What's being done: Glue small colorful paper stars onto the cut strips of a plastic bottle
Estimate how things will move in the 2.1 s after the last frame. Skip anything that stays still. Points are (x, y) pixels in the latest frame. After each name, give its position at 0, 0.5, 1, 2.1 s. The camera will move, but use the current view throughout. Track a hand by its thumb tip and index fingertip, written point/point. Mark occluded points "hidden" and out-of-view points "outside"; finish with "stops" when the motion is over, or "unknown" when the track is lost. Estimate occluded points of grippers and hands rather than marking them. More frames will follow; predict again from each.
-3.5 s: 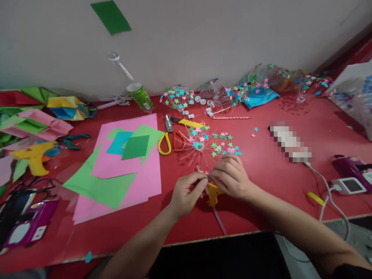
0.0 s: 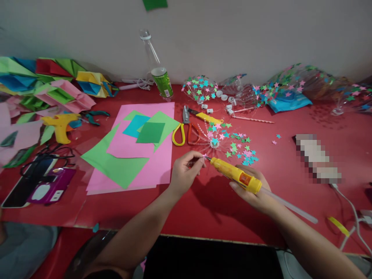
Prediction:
yellow hot glue gun with glue stick: (239, 176) (239, 176) (225, 191) (216, 194)
small pink paper star: (205, 157) (205, 157) (195, 153) (220, 174)
left hand: (203, 159)/(204, 161) (203, 158)/(204, 161) (193, 156)/(195, 158) (221, 174)/(217, 178)
right hand: (230, 181)/(237, 187) (229, 181)/(236, 187) (225, 191)/(221, 189) (226, 181)/(222, 180)

